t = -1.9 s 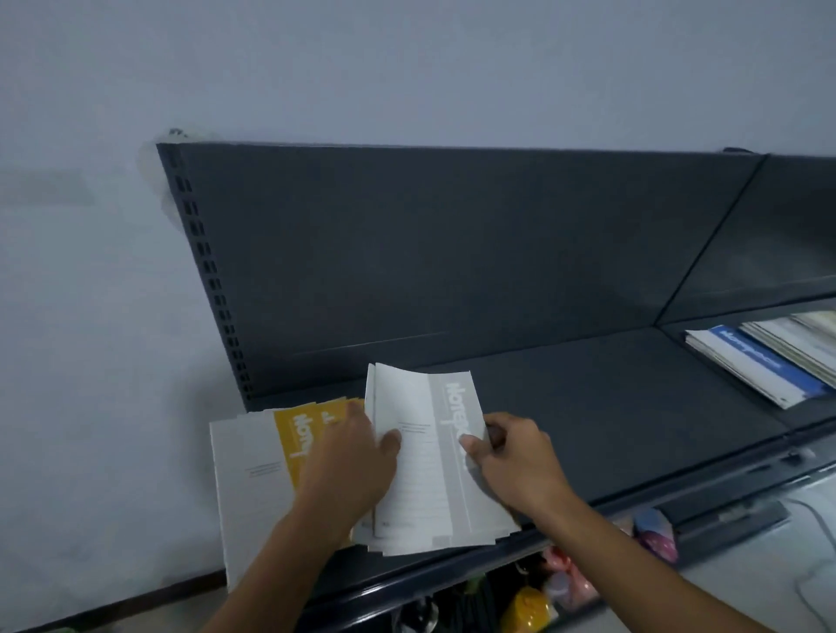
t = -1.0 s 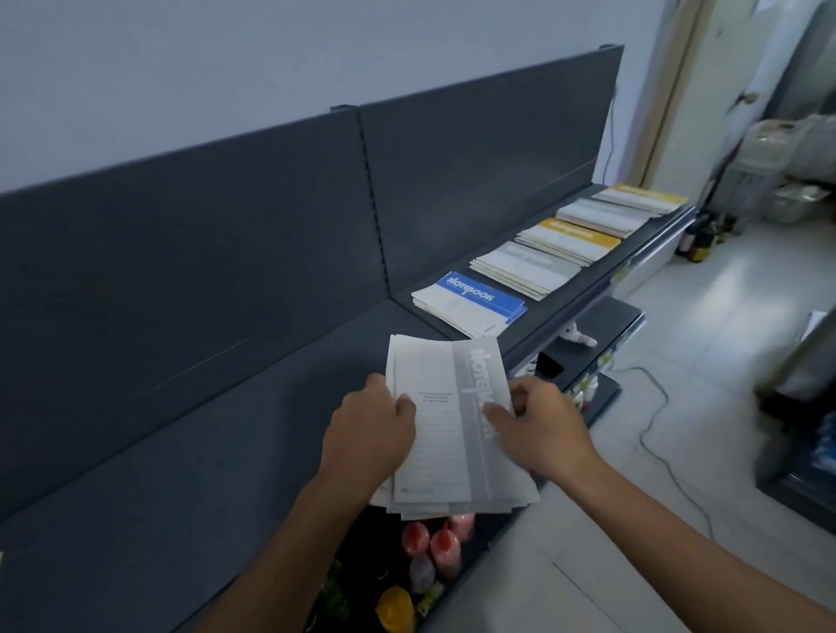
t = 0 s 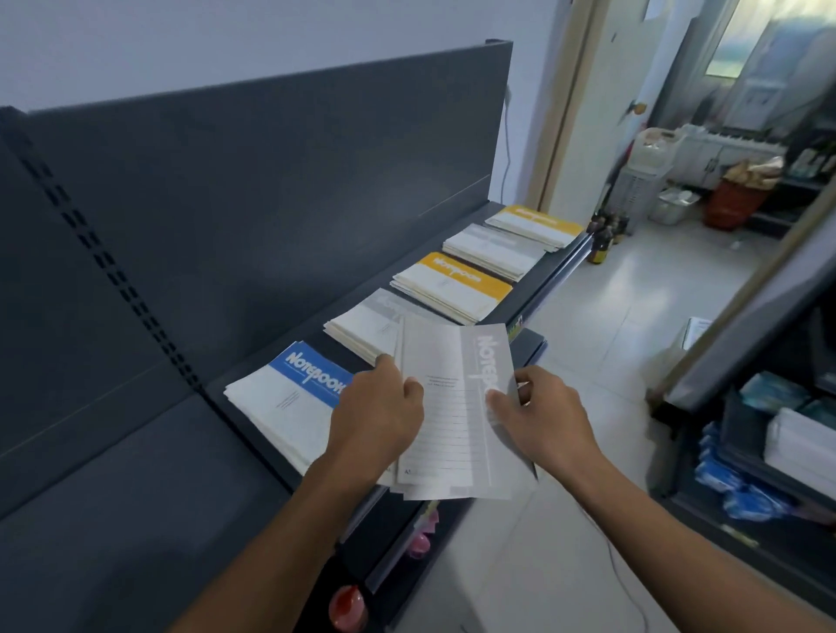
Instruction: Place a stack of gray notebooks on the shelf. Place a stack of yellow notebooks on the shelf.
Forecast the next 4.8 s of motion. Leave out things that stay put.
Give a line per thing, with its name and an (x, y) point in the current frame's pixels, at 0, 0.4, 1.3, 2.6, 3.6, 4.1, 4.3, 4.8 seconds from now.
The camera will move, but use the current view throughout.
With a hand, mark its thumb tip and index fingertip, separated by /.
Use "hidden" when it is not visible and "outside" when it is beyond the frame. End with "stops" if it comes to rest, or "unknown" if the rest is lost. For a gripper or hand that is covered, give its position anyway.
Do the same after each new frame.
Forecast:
stack of gray notebooks: (457, 409) (503, 376) (402, 336) (388, 325) stops
left hand: (411, 370)/(397, 375) (470, 346)/(460, 355) (371, 324)/(361, 338) (307, 421)/(298, 422) unknown
right hand: (495, 389)/(503, 386) (540, 348)/(548, 338) (418, 298)/(426, 296) (330, 381)/(312, 382) outside unknown

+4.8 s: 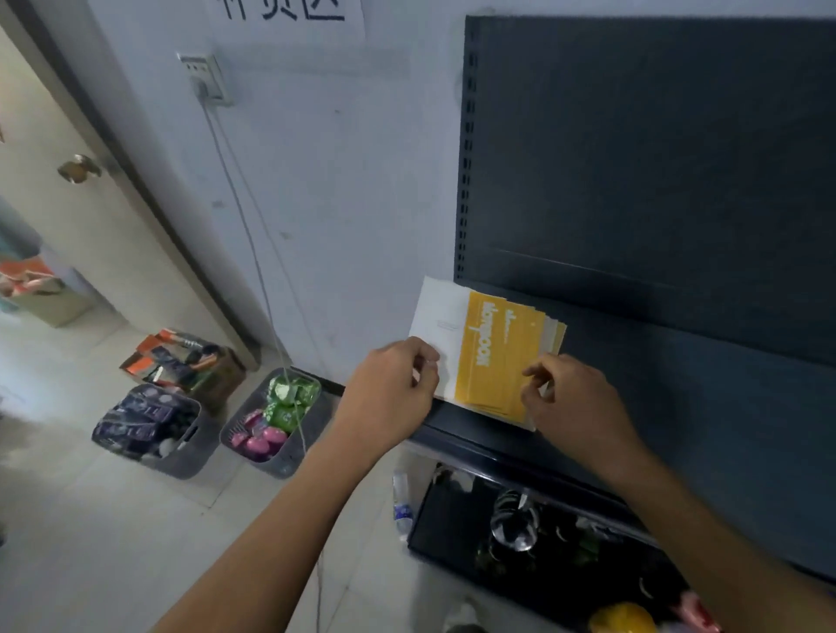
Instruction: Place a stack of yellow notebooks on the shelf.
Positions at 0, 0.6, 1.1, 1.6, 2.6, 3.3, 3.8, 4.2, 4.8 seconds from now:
stack of yellow notebooks: (481, 352) (481, 352) (476, 353) (469, 352) (459, 360) (479, 348) (578, 382) outside outside
left hand: (428, 362)/(436, 358) (454, 319)/(414, 297) (465, 334)/(441, 297) (457, 333)/(431, 302) (448, 343)/(427, 322) (471, 326)/(445, 305) (557, 326)/(535, 308) (814, 440)/(769, 409) outside
right hand: (525, 380)/(522, 375) (545, 351)/(546, 341) (527, 357)/(534, 375) (519, 344)/(523, 359) (501, 357)/(505, 369) (490, 332)/(517, 325) (600, 369)/(653, 362) outside outside

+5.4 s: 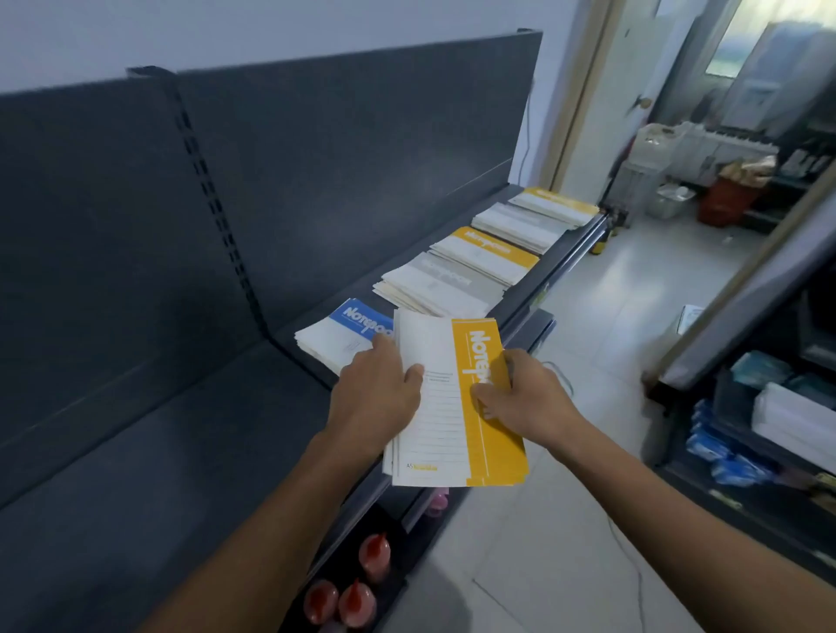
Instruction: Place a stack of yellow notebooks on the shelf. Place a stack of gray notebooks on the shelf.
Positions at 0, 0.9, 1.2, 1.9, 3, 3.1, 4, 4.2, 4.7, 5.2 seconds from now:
stack of yellow notebooks: (453, 398) (581, 291) (560, 263) (499, 242) (499, 248) (499, 248) hidden hidden hidden hidden
left hand: (416, 359)/(393, 354) (551, 266)/(530, 263) (529, 245)/(511, 245) (475, 239)/(457, 241) (481, 239)/(463, 239) (478, 243)/(460, 243) (314, 525)/(287, 537) outside outside unknown
right hand: (479, 385)/(494, 367) (594, 277)/(591, 264) (570, 248)/(564, 234) (501, 229)/(495, 221) (504, 227)/(489, 222) (497, 231)/(481, 226) (330, 468)/(302, 470) (251, 603)/(213, 610) outside unknown

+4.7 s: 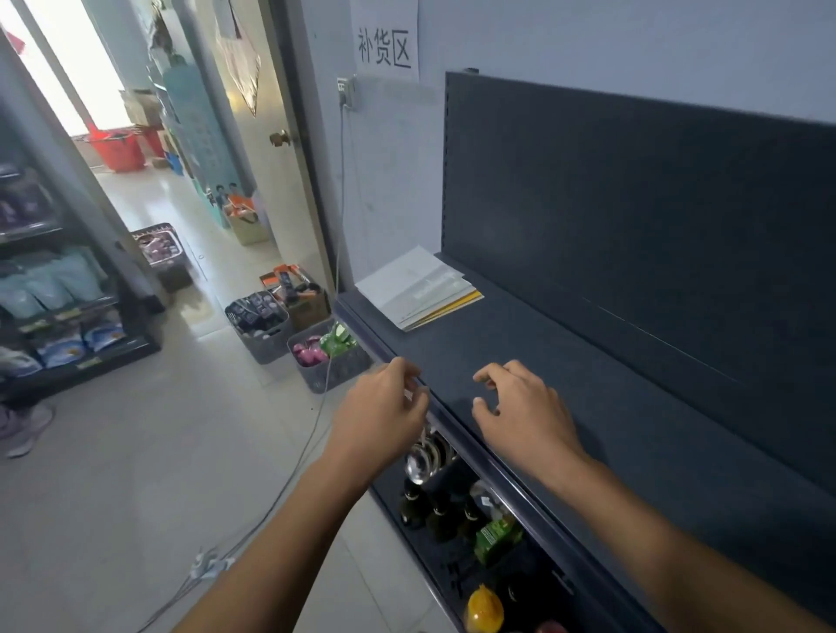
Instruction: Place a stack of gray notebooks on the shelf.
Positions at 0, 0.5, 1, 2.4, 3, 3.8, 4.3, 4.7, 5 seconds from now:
stack of gray notebooks: (413, 286) (413, 286) (413, 286) (412, 290) (404, 286) (395, 275) (403, 275) (409, 278) (422, 289)
left hand: (424, 383)/(420, 370) (359, 304)/(361, 299) (332, 273)/(339, 273) (402, 274)/(407, 264) (401, 267)/(400, 266) (392, 252)/(391, 243) (398, 253)/(405, 258) (411, 252)/(416, 247) (429, 257)/(428, 251)
right hand: (474, 393)/(474, 375) (408, 314)/(411, 306) (379, 295)/(388, 289) (429, 297)/(433, 307) (422, 293)/(425, 299) (413, 288)/(425, 294) (422, 271)/(436, 280) (420, 276)/(432, 280) (438, 294)/(446, 290)

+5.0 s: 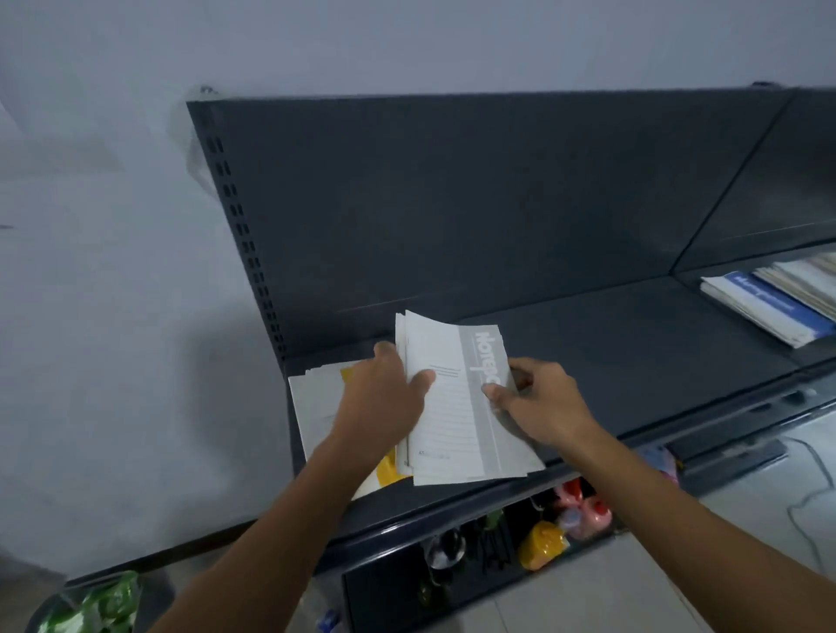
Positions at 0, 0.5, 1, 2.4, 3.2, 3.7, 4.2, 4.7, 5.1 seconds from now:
stack of gray notebooks: (462, 401) (668, 408) (824, 398) outside outside outside outside outside outside
left hand: (428, 364)/(398, 362) (664, 372)/(628, 361) outside/(794, 348) outside outside outside outside outside outside
right hand: (487, 385)/(489, 373) (718, 395)/(719, 387) outside outside outside outside outside outside outside

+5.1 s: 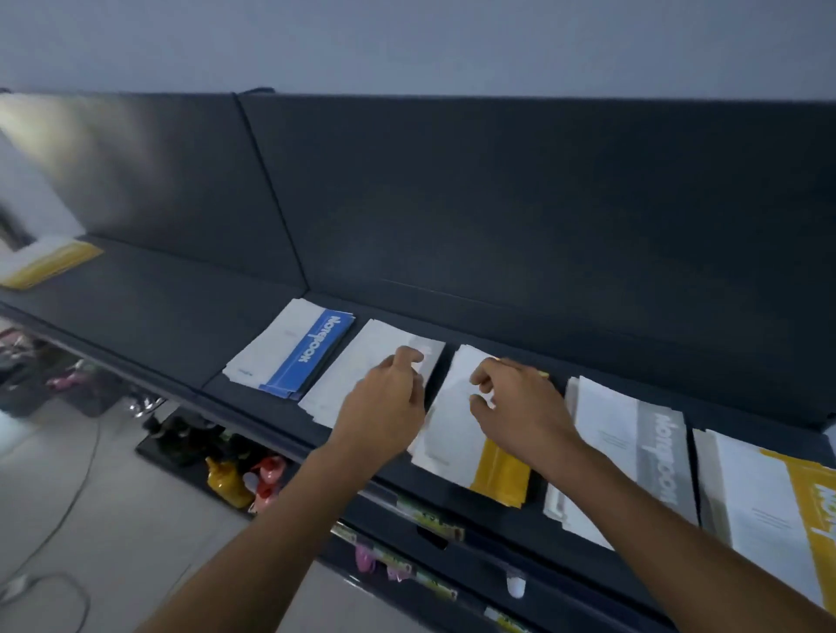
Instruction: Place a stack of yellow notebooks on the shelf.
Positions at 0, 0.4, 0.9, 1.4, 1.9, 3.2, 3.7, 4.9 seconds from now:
stack of yellow notebooks: (46, 261) (46, 261) (46, 261) (46, 261) (46, 261) (46, 261) (41, 265) (22, 262)
left hand: (412, 374)/(419, 355) (232, 350)/(238, 337) (29, 343)/(41, 334) outside outside (22, 244)/(24, 242) (28, 255)/(33, 245) (14, 250)/(7, 243)
right hand: (474, 390)/(472, 377) (278, 356)/(279, 350) (80, 337)/(82, 330) outside outside (43, 254)/(60, 256) (44, 260)/(57, 266) (19, 254)/(43, 263)

